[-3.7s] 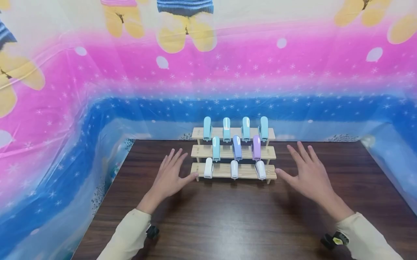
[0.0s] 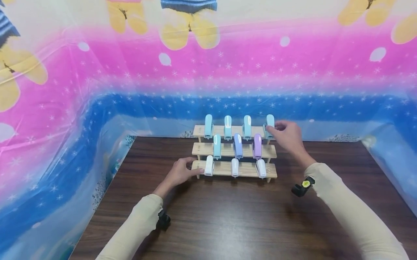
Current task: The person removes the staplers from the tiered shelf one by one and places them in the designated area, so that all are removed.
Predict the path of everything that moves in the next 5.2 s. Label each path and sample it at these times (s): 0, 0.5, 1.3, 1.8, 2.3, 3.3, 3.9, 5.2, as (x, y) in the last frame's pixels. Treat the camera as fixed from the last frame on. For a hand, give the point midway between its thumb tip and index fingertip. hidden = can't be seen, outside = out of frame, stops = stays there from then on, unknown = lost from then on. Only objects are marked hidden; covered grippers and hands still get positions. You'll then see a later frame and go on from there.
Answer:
light teal stapler: (270, 126) (280, 125) (294, 137) (294, 147) (291, 155) (289, 162) stops
right hand: (263, 126) (272, 125) (286, 136) (287, 145) (285, 152) (283, 158) (283, 156) (262, 131)

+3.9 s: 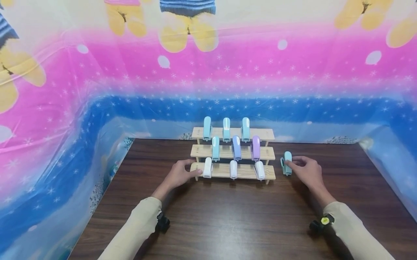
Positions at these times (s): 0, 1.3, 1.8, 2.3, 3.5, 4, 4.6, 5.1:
light teal stapler: (246, 129) (246, 129) (246, 129) (246, 129) (245, 129) (246, 128) (250, 124) (259, 124)
right hand: (282, 158) (261, 133) (249, 129) (243, 127) (239, 130) (240, 129) (244, 126) (253, 125)

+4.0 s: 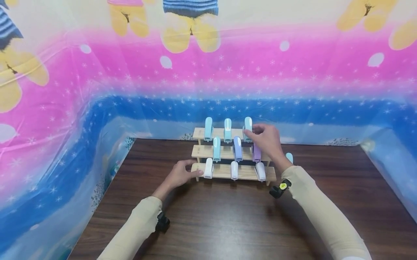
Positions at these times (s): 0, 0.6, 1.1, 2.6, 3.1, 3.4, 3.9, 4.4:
light teal stapler: (248, 129) (252, 125) (261, 125) (301, 141) (304, 151) (302, 157) (300, 162) (299, 163)
right hand: (241, 130) (246, 127) (254, 126) (293, 140) (297, 149) (295, 154) (294, 159) (293, 161)

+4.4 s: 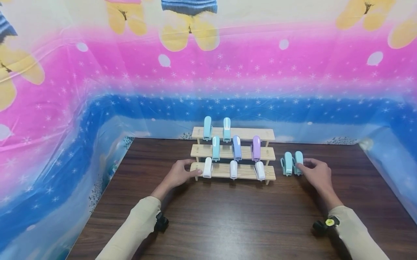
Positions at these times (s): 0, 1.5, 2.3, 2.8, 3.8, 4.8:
right hand: (292, 160) (278, 142) (246, 129) (229, 127) (221, 130) (223, 127)

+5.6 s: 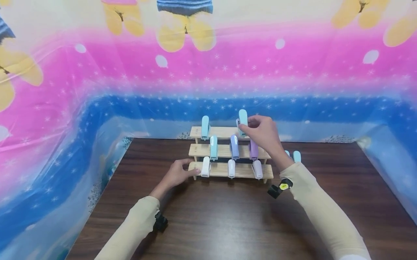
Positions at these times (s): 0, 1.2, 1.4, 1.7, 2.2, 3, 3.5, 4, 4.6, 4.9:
light teal stapler: (242, 121) (292, 135) (300, 139) (309, 146) (313, 155) (310, 163) (308, 163) stops
right hand: (237, 125) (286, 135) (293, 138) (302, 144) (306, 153) (303, 160) (301, 161) (306, 151) (288, 142) (272, 137)

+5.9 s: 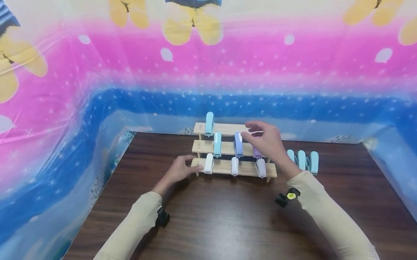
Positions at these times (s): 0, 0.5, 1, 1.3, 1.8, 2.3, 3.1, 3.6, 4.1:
light teal stapler: (209, 123) (209, 123) (209, 123) (209, 123) (209, 124) (208, 123) (210, 119) (214, 115) (226, 113)
right hand: (237, 129) (216, 124) (209, 121) (206, 123) (205, 123) (203, 124) (204, 122) (209, 117) (220, 116)

